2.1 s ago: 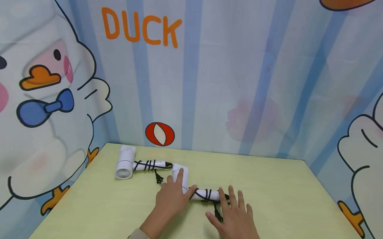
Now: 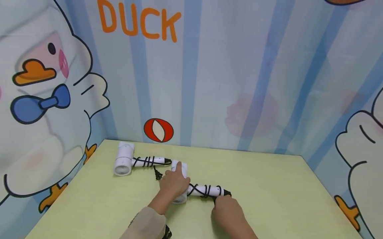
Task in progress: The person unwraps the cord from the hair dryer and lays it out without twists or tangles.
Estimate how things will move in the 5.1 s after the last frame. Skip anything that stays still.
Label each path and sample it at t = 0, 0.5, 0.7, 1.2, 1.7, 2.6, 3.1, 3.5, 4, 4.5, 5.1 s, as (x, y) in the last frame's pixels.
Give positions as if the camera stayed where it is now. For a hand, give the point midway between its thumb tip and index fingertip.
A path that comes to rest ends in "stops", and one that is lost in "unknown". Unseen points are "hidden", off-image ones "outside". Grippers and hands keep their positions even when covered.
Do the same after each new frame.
white hair dryer with black cord: (190, 189) (186, 184) (186, 184) (182, 185) (178, 192) (176, 190) (174, 187) (172, 184) (172, 183) (172, 182) (174, 184)
left hand: (184, 166) (180, 161) (179, 159) (175, 160) (173, 165) (171, 165) (169, 163) (166, 160) (165, 158) (166, 158) (169, 160)
right hand: (216, 205) (218, 201) (217, 202) (223, 200) (234, 186) (234, 184) (234, 188) (233, 199) (230, 202) (232, 203) (234, 194)

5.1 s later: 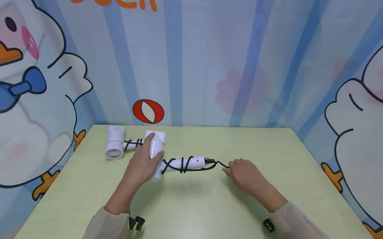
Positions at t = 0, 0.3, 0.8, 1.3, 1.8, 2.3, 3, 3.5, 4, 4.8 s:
right hand: (226, 169) (227, 164) (227, 160) (228, 150) (228, 144) (228, 142) (226, 148) (225, 160) (224, 167) (221, 174)

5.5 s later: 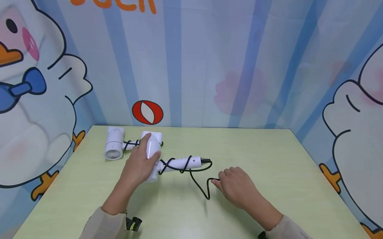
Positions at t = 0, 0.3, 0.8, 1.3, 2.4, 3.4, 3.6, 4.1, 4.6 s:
white hair dryer with black cord: (163, 164) (162, 164) (162, 165) (162, 166) (162, 170) (163, 173) (162, 172) (161, 171) (159, 170)
right hand: (218, 179) (219, 178) (222, 173) (224, 167) (224, 153) (227, 142) (227, 140) (223, 145) (222, 157)

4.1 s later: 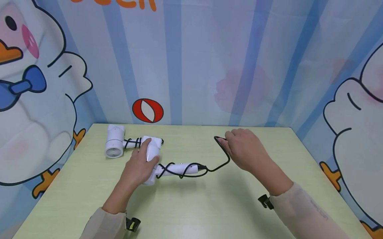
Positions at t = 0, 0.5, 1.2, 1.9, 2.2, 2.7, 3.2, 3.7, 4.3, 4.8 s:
right hand: (223, 143) (222, 155) (223, 167) (222, 176) (222, 180) (240, 171) (251, 169) (255, 164) (257, 160) (250, 145)

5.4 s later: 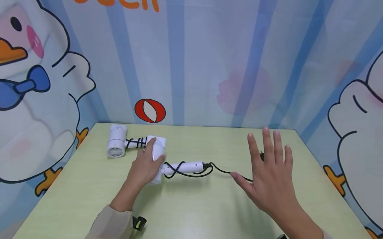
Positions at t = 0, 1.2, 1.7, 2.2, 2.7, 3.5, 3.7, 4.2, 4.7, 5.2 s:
right hand: (238, 151) (219, 162) (222, 168) (221, 169) (222, 162) (221, 153) (222, 150) (225, 143) (226, 146) (226, 152)

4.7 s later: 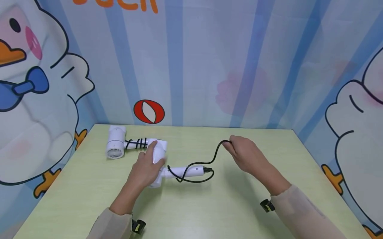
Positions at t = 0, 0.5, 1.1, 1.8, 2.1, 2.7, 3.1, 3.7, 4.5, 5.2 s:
right hand: (225, 146) (225, 153) (226, 160) (224, 172) (222, 175) (220, 183) (220, 182) (221, 170) (225, 159) (227, 144)

